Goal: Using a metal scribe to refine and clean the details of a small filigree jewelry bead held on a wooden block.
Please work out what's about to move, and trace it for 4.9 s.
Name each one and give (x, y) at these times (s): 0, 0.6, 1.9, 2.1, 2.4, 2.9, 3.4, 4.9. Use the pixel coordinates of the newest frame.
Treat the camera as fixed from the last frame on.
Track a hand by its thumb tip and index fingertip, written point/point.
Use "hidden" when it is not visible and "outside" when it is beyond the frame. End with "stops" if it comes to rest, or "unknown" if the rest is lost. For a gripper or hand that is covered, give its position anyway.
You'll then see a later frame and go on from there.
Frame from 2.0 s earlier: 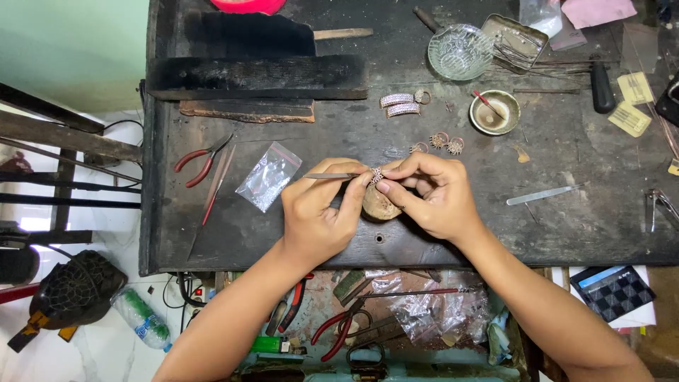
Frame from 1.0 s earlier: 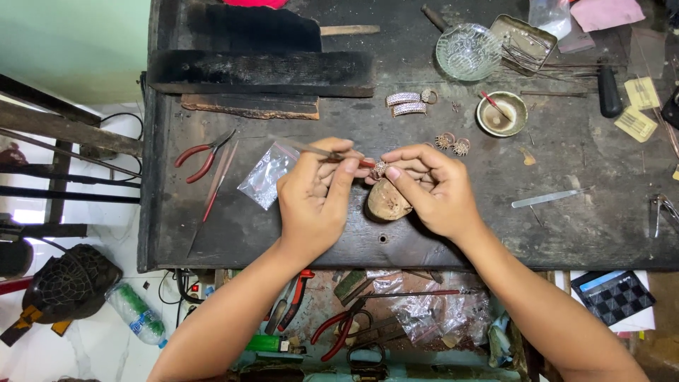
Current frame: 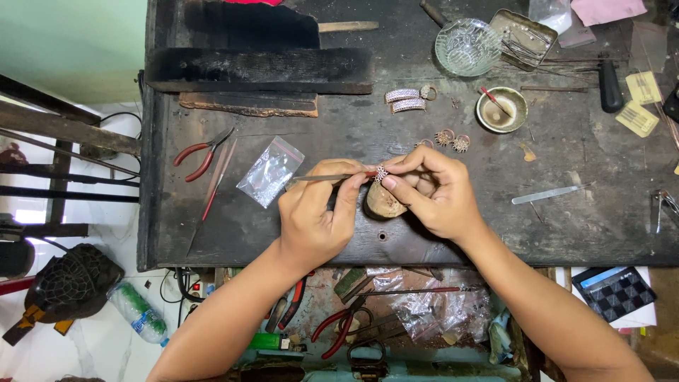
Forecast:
metal scribe with red end: (332, 177) (338, 181) (345, 182) (344, 183) (345, 181) (338, 173) (338, 180) (352, 159)
left hand: (360, 172)/(362, 172) (362, 172)/(367, 179) (366, 174)/(373, 181) (366, 175)/(372, 182) (367, 173)/(373, 180) (363, 170)/(368, 181) (363, 174)/(370, 181) (367, 166)/(371, 172)

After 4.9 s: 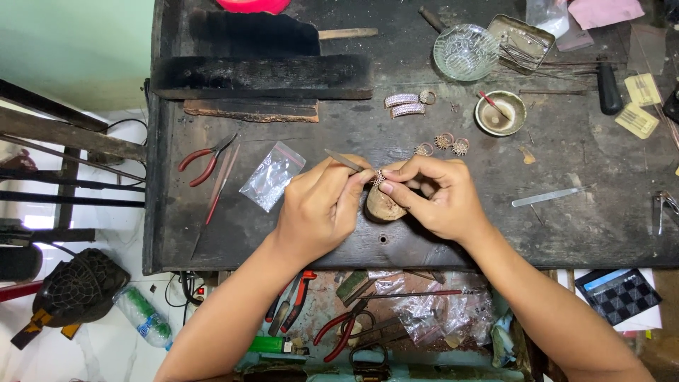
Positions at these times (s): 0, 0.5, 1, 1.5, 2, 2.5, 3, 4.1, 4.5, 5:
metal scribe with red end: (349, 163) (363, 176) (367, 170) (337, 163) (345, 173) (369, 195) (370, 197) (361, 206) (339, 187) (316, 175)
left hand: (364, 170)/(368, 175) (372, 174)/(377, 184) (375, 172)/(376, 188) (357, 166)/(358, 175) (362, 171)/(365, 179) (377, 182)/(381, 184) (370, 184)/(383, 188) (366, 193)/(381, 189) (350, 182)/(362, 174) (325, 176)/(346, 172)
right hand: (383, 182)/(390, 185) (383, 184)/(390, 185) (383, 183)/(390, 184) (384, 183)/(391, 185) (385, 184)/(390, 183) (384, 183)/(391, 184) (385, 182)/(391, 184) (383, 184)/(390, 185) (383, 184)/(390, 185) (395, 177)/(391, 151)

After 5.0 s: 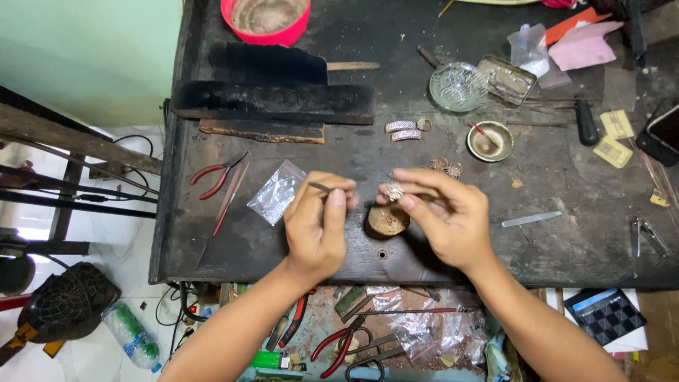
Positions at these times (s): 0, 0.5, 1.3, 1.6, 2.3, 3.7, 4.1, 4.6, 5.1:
metal scribe with red end: (327, 190) (366, 244) (362, 238) (362, 234) (376, 217) (335, 196) (346, 202) (348, 207) (354, 215)
spiky filigree jewelry bead: (393, 192) (408, 245) (413, 251) (409, 240) (416, 246) (380, 196) stops
left hand: (335, 191)/(353, 188) (396, 251)/(394, 236) (394, 257)/(404, 247) (393, 247)/(402, 233) (397, 242)/(422, 238) (361, 191)/(365, 190) (364, 195)/(370, 199) (365, 198)/(371, 201) (372, 201)/(374, 205)
right hand: (397, 194)/(394, 171) (417, 260)/(421, 232) (411, 265)/(427, 239) (408, 254)/(422, 231) (406, 257)/(434, 240) (381, 202)/(380, 185) (388, 202)/(384, 190) (382, 205)/(385, 194) (382, 205)/(385, 197)

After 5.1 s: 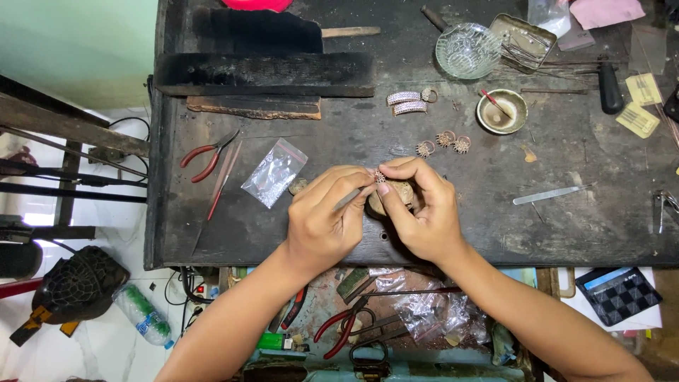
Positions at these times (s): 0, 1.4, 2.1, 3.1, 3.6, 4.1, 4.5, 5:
metal scribe with red end: (351, 196) (348, 190) (338, 184) (323, 223) (338, 239) (335, 241) (335, 269) (335, 261)
spiky filigree jewelry bead: (379, 177) (379, 178) (378, 176) (418, 211) (422, 232) (423, 236) stops
left hand: (370, 181)/(372, 186) (368, 179)/(370, 184) (361, 175)/(368, 179) (353, 221)/(367, 206) (380, 245)/(392, 228) (416, 255)/(392, 228) (421, 264)/(398, 245) (411, 260)/(400, 249)
right hand: (382, 185)/(385, 175) (380, 184)/(383, 177) (383, 184)/(387, 175) (424, 221)/(427, 197) (436, 245)/(432, 223) (441, 242)/(423, 216) (444, 239)/(416, 214) (443, 235)/(421, 220)

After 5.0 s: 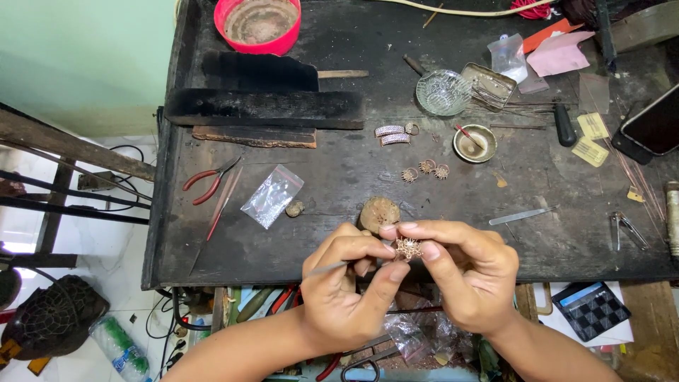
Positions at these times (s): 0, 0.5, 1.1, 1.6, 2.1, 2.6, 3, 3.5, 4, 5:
metal scribe with red end: (332, 266) (335, 270) (337, 272) (314, 220) (328, 199) (335, 210) (337, 211) (339, 217) (340, 217) (333, 211)
spiky filigree jewelry bead: (407, 249) (403, 245) (401, 245) (374, 199) (369, 195) stops
left hand: (397, 264)/(388, 255) (404, 267)/(394, 257) (405, 267)/(395, 257) (330, 198)/(357, 179) (348, 191)/(355, 192) (355, 199)/(360, 199) (354, 198)/(359, 201) (359, 200)/(363, 204) (359, 200)/(363, 203) (353, 200)/(358, 202)
right hand: (424, 244)/(405, 232) (421, 252)/(397, 222) (419, 250)/(397, 227) (378, 207)/(377, 190) (370, 201)/(373, 184) (372, 206)/(372, 196) stops

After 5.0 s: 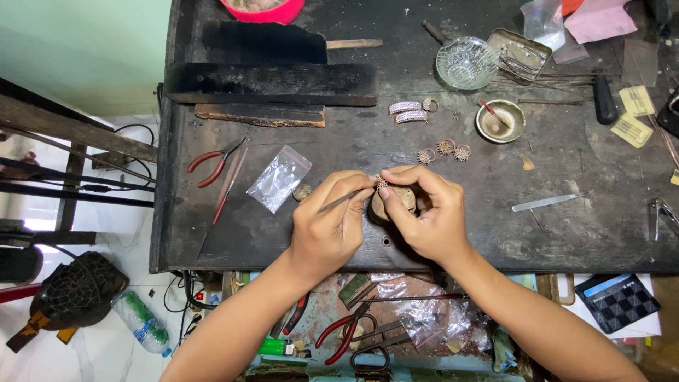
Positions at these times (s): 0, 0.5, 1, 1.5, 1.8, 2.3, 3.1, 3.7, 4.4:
metal scribe with red end: (344, 198) (300, 202) (353, 253) (362, 199) (374, 199) (370, 206) (353, 208) (366, 204) (355, 207)
spiky filigree jewelry bead: (380, 181) (390, 189) (422, 241) (434, 256) (435, 260) (436, 259) (431, 257) stops
left hand: (366, 186)/(372, 188) (336, 186)/(351, 184) (413, 262)/(406, 248) (411, 254)/(415, 248) (414, 255)/(422, 244) (414, 264)/(428, 244) (407, 254)/(418, 247) (409, 249)/(424, 250) (415, 262)/(419, 247)
right hand: (385, 188)/(387, 181) (397, 194)/(397, 179) (434, 253)/(436, 227) (431, 279)/(443, 232) (429, 297)/(438, 238) (425, 289)/(439, 238) (423, 279)/(446, 239) (419, 293)/(445, 243) (412, 296)/(451, 244)

